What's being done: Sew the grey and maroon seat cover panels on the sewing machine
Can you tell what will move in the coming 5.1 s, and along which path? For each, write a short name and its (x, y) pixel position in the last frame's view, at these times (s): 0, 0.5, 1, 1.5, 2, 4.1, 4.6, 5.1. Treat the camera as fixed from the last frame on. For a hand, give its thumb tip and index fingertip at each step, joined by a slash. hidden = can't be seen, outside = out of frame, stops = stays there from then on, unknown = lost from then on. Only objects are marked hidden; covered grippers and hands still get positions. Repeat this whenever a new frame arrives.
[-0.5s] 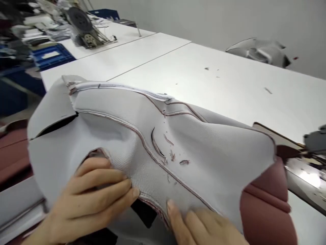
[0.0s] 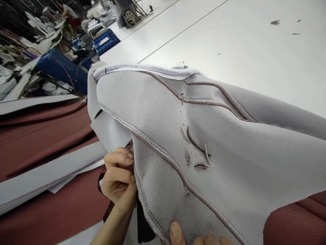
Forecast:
grey and maroon seat cover: (188, 157) (196, 161) (192, 174) hidden hidden (81, 172) (86, 124) (136, 158)
left hand: (142, 171)/(131, 181) (140, 161)/(128, 159) (140, 200)/(126, 194) unknown

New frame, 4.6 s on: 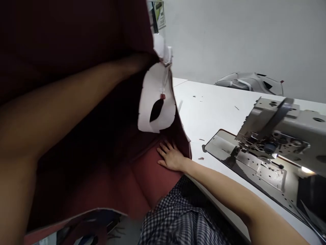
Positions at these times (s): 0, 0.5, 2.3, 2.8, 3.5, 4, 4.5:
grey and maroon seat cover: (102, 129) (123, 134) (114, 135) (129, 145) (141, 138) (139, 137) (138, 142)
right hand: (158, 163)/(158, 149) (134, 161)/(138, 156) unknown

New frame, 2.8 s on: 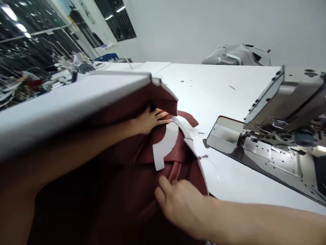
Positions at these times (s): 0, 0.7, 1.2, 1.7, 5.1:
grey and maroon seat cover: (112, 163) (125, 152) (120, 153) (120, 162) hidden
left hand: (152, 126)/(171, 119) (169, 155)/(178, 144) (168, 144)/(168, 147) (171, 148)/(171, 149) unknown
right hand: (168, 196)/(164, 196) (180, 199)/(175, 195) (181, 244)/outside (202, 240)/outside (284, 152)/(269, 145)

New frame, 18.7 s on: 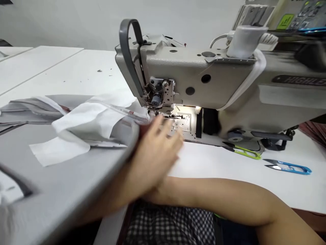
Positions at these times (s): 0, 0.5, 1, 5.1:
grey and maroon seat cover: (61, 160) (24, 167) (37, 164) (32, 156)
long maroon panel with grey backing: hidden (109, 203) (128, 200) (139, 152)
left hand: (168, 154)/(174, 140) (132, 161)/(137, 162) (148, 168)/(145, 158) (130, 174)/(148, 158)

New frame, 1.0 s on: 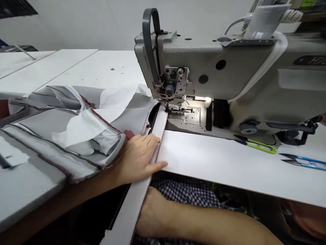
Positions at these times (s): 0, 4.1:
grey and maroon seat cover: (66, 143) (62, 135)
long maroon panel with grey backing: (140, 184) (150, 141)
left hand: (158, 156)/(156, 147) (143, 160)/(159, 146)
right hand: (124, 217)/(124, 220) (147, 170)/(147, 164)

